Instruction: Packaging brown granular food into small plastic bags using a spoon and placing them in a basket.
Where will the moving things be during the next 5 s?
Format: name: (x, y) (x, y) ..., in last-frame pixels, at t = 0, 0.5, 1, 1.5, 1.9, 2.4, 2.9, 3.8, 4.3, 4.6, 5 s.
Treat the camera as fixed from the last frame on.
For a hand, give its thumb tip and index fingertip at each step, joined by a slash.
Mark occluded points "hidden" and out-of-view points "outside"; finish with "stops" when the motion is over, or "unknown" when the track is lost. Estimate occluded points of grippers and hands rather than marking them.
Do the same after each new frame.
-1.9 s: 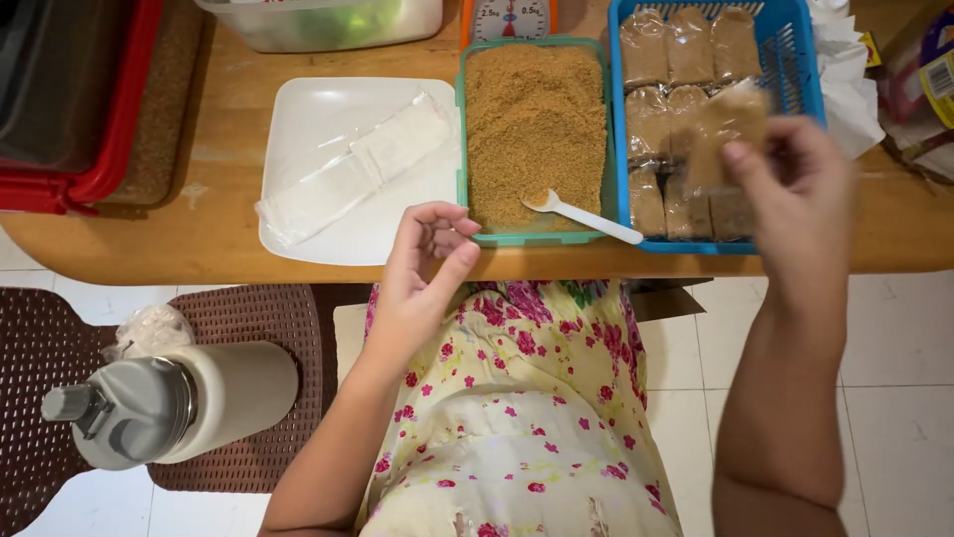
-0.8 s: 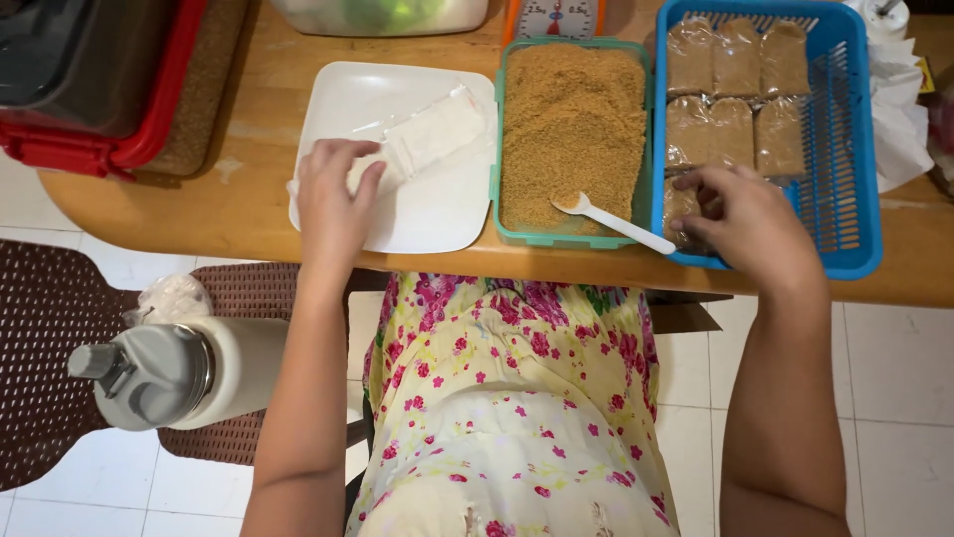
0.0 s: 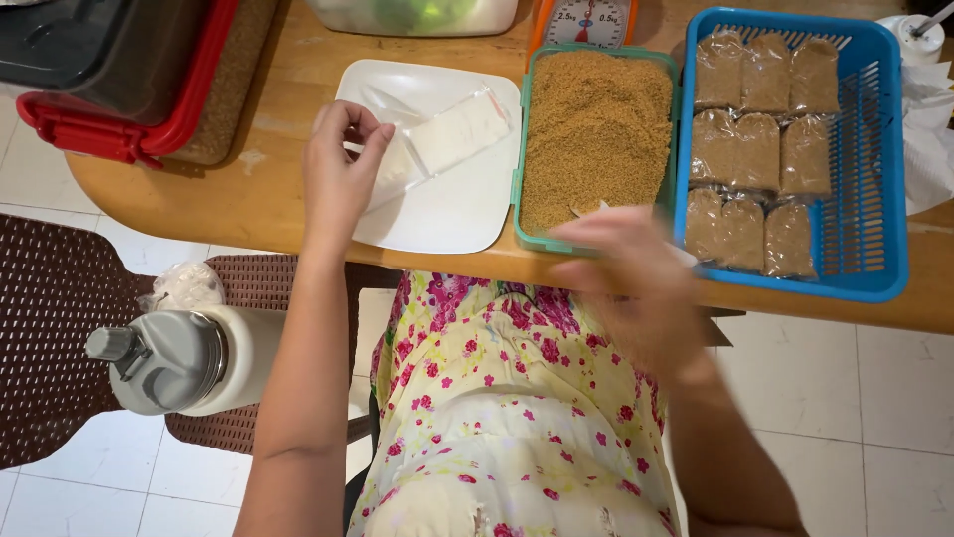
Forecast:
small clear plastic bag: (391, 149) (396, 153) (202, 88) (367, 133) (467, 197) (531, 287) (531, 295) (536, 289) (544, 293) (553, 288) (559, 282)
left hand: (385, 129)/(373, 137) (392, 140)/(394, 145) (164, 68)/(191, 54) (331, 127)/(358, 140) (382, 173)/(418, 185) (536, 271)/(543, 279) (534, 276)/(537, 272) (543, 290)/(540, 290) (549, 292)/(542, 305) (547, 297)/(543, 306) (549, 287)/(563, 300)
right hand: (562, 266)/(560, 238) (409, 164)/(414, 160) (417, 160)/(440, 163) (435, 223)/(430, 135) (538, 196)/(526, 203) (569, 244)/(561, 259) (555, 249)/(554, 259) (563, 269)/(562, 219) (581, 272)/(583, 262) (585, 269)/(588, 262) (596, 262)/(596, 254)

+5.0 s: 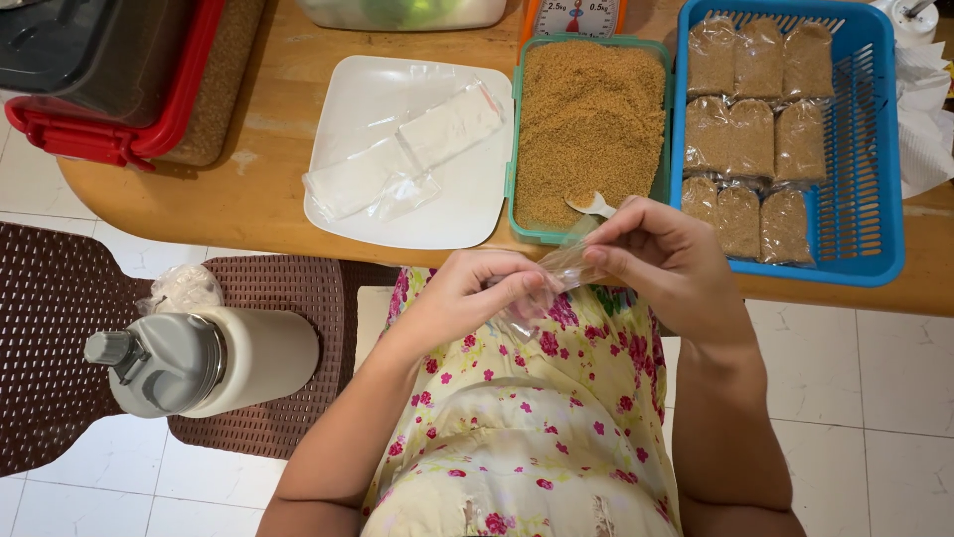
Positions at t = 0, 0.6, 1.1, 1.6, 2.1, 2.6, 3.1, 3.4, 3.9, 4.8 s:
small clear plastic bag: (555, 274) (573, 271) (578, 262) (578, 269) (572, 261) (532, 163) (519, 165) (531, 182) (536, 182) (550, 167)
white plastic spoon: (604, 209) (604, 209) (604, 209) (604, 209) (604, 209) (604, 209) (604, 209) (604, 209) (604, 209) (627, 200)
left hand: (544, 279)/(559, 292) (549, 281)/(557, 296) (540, 286)/(539, 294) (541, 286)/(539, 307) (516, 291)/(534, 272) (549, 197)/(526, 164) (524, 160)/(514, 161) (529, 178)/(524, 176) (523, 178)/(515, 172) (541, 167)/(542, 164)
right hand: (591, 253)/(591, 245) (605, 252)/(609, 242) (627, 238)/(636, 228) (627, 248)/(632, 239) (631, 235)/(636, 223) (543, 164)/(554, 152) (507, 199)/(530, 152) (535, 182)/(542, 170) (556, 178)/(557, 177) (655, 203)/(656, 200)

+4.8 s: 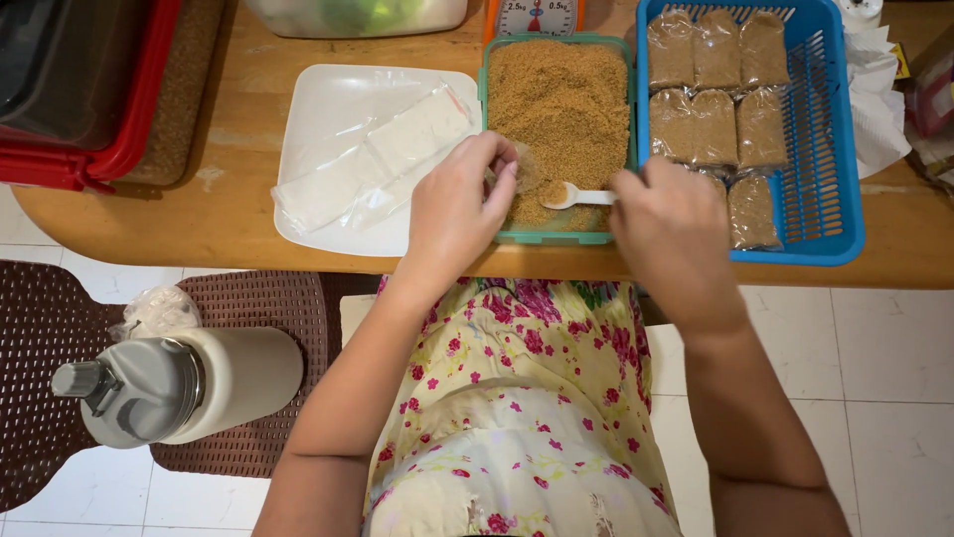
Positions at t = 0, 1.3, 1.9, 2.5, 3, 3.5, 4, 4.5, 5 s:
small clear plastic bag: (519, 167) (519, 163) (536, 168) (511, 163) (524, 154) (527, 157) (530, 160) (538, 163) (537, 171)
white plastic spoon: (593, 197) (603, 196) (623, 195) (542, 175) (638, 176) (576, 194) (581, 204) (634, 188) (594, 181)
left hand: (510, 168)/(511, 165) (516, 155)/(516, 155) (540, 170)/(536, 172) (501, 140)/(494, 141) (511, 140)/(508, 146) (514, 150)/(515, 150) (520, 152)/(522, 151) (530, 164)/(532, 162) (534, 169)/(533, 171)
right hand: (626, 197)/(626, 194) (619, 211)/(613, 196) (632, 207)/(625, 184) (564, 130)/(559, 168) (651, 161)/(662, 174) (583, 204)/(585, 189) (596, 214)/(597, 198) (653, 199)/(656, 192) (598, 186)/(607, 178)

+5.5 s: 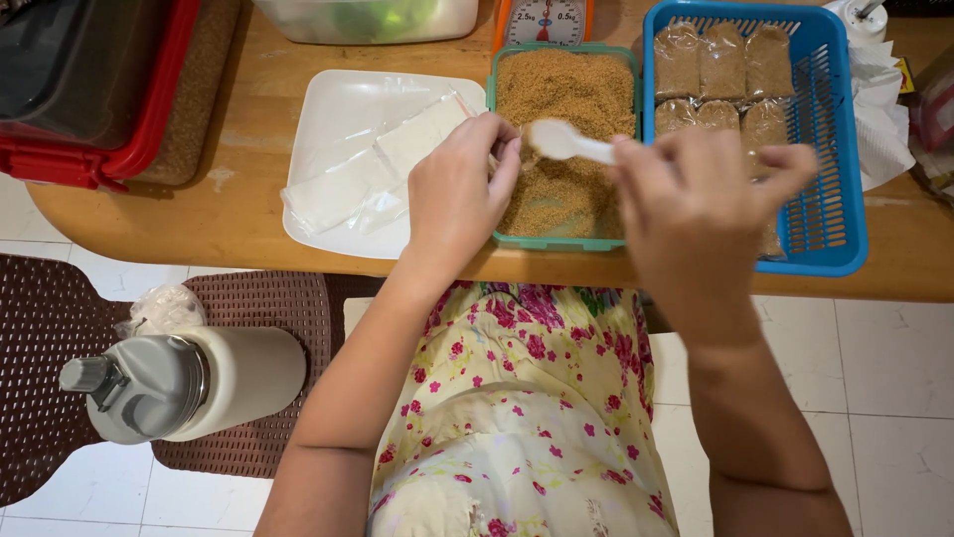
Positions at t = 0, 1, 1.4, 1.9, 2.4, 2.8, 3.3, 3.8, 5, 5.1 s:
small clear plastic bag: (525, 155) (532, 163) (538, 170) (541, 174) (539, 173) (535, 155) (539, 164) (541, 166) (535, 168) (526, 159)
white plastic spoon: (589, 148) (566, 219) (600, 209) (618, 197) (557, 176) (638, 158) (574, 214) (588, 211) (553, 166) (567, 153)
left hand: (513, 144)/(509, 149) (524, 161)/(523, 160) (533, 164)/(532, 163) (538, 173)/(538, 173) (538, 162)/(532, 162) (519, 145)/(518, 152) (526, 156)/(527, 157) (530, 161)/(533, 159) (530, 153)/(529, 156) (518, 142)/(518, 148)
right hand: (617, 143)/(625, 159) (572, 230)/(576, 217) (619, 220)/(624, 205) (643, 206)/(644, 198) (573, 160)/(570, 175) (668, 151)/(674, 170) (584, 223)/(591, 213) (605, 223)/(609, 209) (581, 151)/(575, 172) (597, 135)/(597, 168)

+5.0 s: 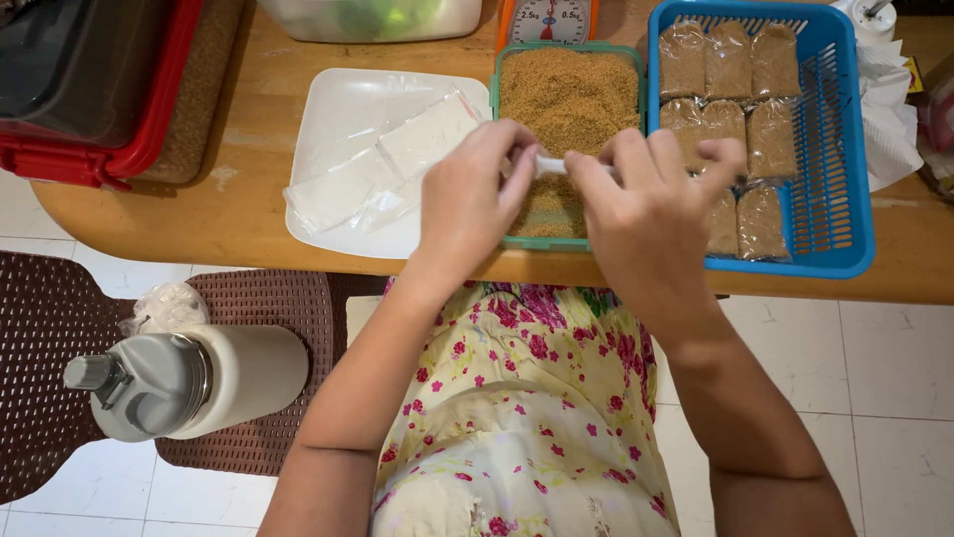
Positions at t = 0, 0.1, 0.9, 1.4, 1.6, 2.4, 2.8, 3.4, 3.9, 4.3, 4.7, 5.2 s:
white plastic spoon: (556, 166) (570, 152) (590, 192) (576, 214) (603, 207) (593, 187) (571, 157) (607, 185) (565, 218) (604, 205) (627, 191) (562, 177)
left hand: (534, 152)/(532, 155) (521, 141)/(521, 147) (527, 149)/(528, 150) (533, 158)/(535, 157) (536, 161)/(536, 159) (547, 172)/(546, 172) (526, 145)/(523, 150) (527, 149)/(527, 151) (529, 154)/(529, 155) (532, 159)/(533, 157) stops
right hand: (585, 150)/(579, 172) (601, 134)/(601, 168) (605, 203)/(616, 192) (588, 223)/(589, 213) (622, 217)/(624, 203) (600, 192)/(609, 183) (605, 134)/(594, 164) (625, 193)/(634, 186) (574, 224)/(580, 214) (621, 215)/(627, 202) (657, 201)/(654, 196) (569, 174)/(573, 175)

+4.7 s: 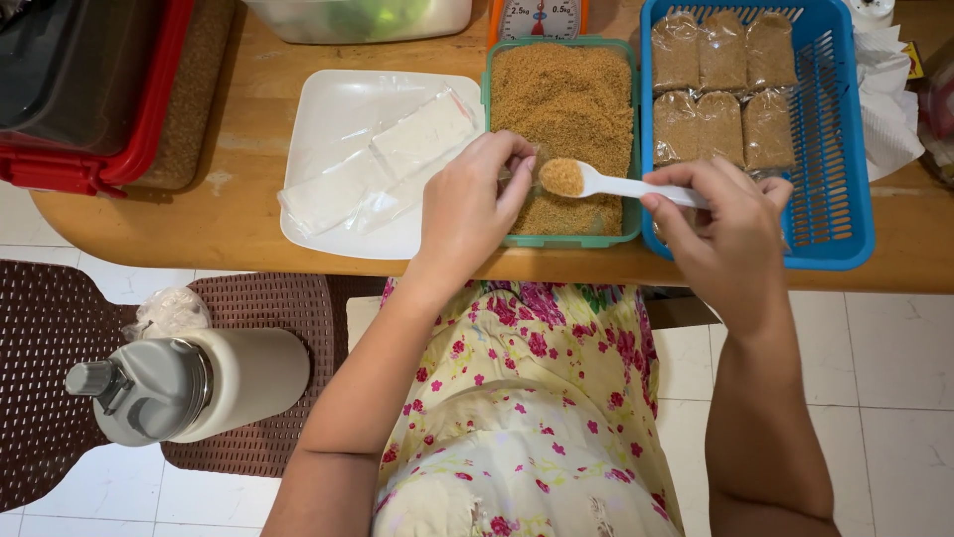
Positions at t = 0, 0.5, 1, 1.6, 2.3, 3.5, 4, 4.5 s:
small clear plastic bag: (534, 166) (531, 169) (512, 150) (520, 157) (533, 168) (466, 153) (440, 144) (490, 21)
white plastic spoon: (619, 186) (550, 174) (617, 167) (556, 207) (614, 200) (607, 151) (590, 201) (598, 198)
left hand: (529, 165)/(529, 163) (527, 158)/(526, 157) (500, 132)/(500, 138) (506, 147)/(505, 150) (521, 162)/(523, 162) (454, 103)/(453, 116) (398, 22)/(402, 29) (388, 113)/(360, 54)
right hand: (648, 196)/(646, 191) (558, 171)/(563, 172) (638, 161)/(649, 169) (570, 217)/(571, 206) (641, 203)/(641, 203) (634, 151)/(637, 155) (553, 189)/(566, 139) outside

